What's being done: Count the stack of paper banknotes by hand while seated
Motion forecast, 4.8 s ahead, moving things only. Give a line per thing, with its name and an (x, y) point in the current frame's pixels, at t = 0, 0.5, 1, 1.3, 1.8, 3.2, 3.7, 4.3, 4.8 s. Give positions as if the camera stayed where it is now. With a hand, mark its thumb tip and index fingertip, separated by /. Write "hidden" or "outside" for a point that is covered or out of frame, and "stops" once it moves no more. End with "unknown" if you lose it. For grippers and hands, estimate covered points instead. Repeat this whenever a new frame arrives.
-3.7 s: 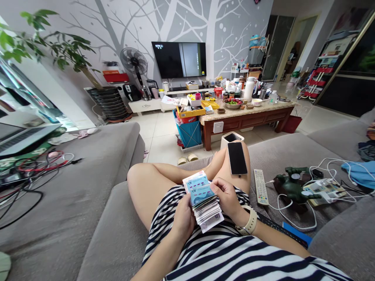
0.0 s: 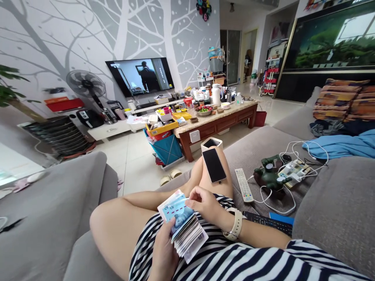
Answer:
right hand: (184, 203)/(190, 202) (185, 205)/(193, 209) (183, 209)/(184, 208) (184, 205)/(185, 209) (185, 204)/(186, 208) (186, 204)/(193, 211) (185, 204)/(186, 210) stops

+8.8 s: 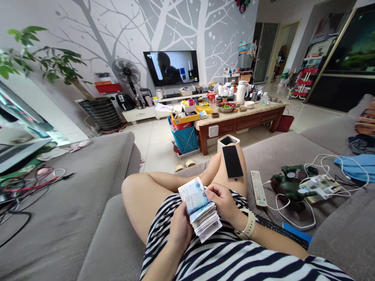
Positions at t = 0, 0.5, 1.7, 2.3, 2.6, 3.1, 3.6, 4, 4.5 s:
left hand: (192, 198)/(195, 194) (192, 198)/(196, 193) (194, 200)/(194, 201) (191, 199)/(194, 196) (192, 198)/(196, 195) (192, 198)/(196, 193) (191, 198)/(195, 194) (192, 199)/(195, 196) (195, 200)/(195, 204)

